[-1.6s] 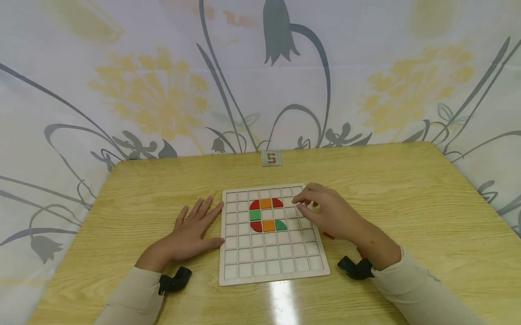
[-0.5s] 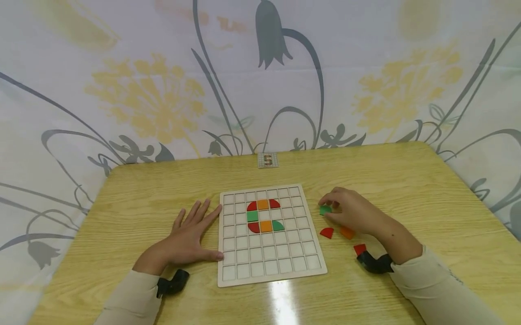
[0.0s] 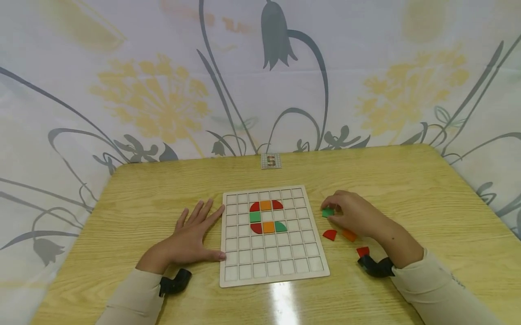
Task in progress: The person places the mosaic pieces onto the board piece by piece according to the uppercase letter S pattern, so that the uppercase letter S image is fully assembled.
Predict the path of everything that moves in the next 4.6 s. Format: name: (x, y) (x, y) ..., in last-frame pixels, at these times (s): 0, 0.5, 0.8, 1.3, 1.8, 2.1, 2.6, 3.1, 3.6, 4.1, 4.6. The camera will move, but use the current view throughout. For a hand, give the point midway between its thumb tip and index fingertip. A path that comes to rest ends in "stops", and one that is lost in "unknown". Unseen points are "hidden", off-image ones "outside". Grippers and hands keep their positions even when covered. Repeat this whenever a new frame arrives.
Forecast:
green square tile: (327, 212) (322, 208) (305, 206) (286, 217) (281, 228) (282, 234) (284, 238) stops
right hand: (325, 215) (319, 210) (304, 209) (286, 220) (281, 230) (280, 236) (283, 242) (283, 242) (283, 242) (285, 239) (314, 222)

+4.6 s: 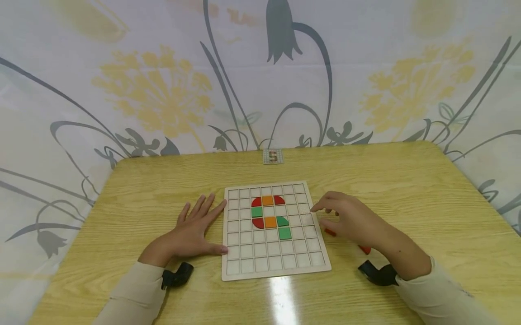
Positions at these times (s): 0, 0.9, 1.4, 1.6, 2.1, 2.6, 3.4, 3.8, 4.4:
red quarter-circle tile: (366, 250) (366, 250) (365, 245) (361, 243) (340, 242) (330, 238) (300, 223) (286, 228) (285, 238)
right hand: (316, 218) (360, 238) (364, 245) (360, 245) (340, 244) (329, 241) (299, 227) (287, 229) (286, 239)

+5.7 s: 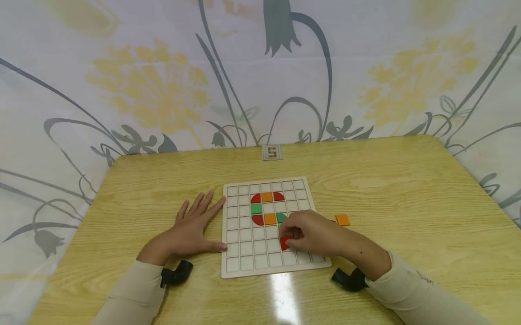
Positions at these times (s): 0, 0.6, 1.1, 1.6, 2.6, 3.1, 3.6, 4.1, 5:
orange square tile: (343, 219) (343, 219) (343, 219) (343, 219) (343, 219) (342, 219) (343, 219) (342, 218) (329, 213)
right hand: (285, 242) (285, 244) (286, 244) (286, 243) (328, 213) (342, 218) (344, 220) (344, 219) (330, 214)

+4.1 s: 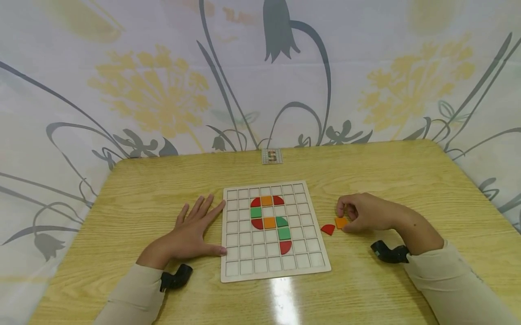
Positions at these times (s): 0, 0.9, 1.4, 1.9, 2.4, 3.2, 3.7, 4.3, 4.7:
orange square tile: (341, 222) (328, 217) (296, 226) (275, 234) (274, 242) (273, 247) stops
right hand: (343, 224) (329, 219) (296, 229) (277, 237) (274, 246) stops

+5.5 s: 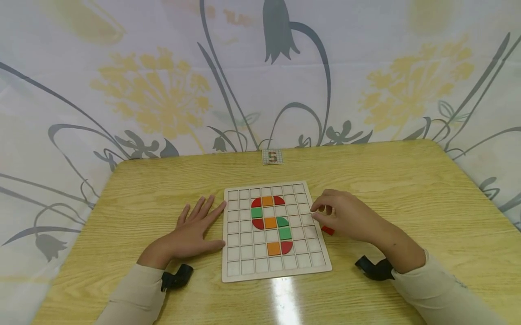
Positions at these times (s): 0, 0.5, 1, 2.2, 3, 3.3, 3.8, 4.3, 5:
red quarter-circle tile: (328, 230) (328, 230) (329, 229) (328, 228) (313, 217) (297, 219) (276, 221) (260, 237) (259, 246)
right hand: (313, 215) (327, 218) (331, 230) (329, 230) (313, 218) (298, 220) (273, 223) (260, 236) (258, 244)

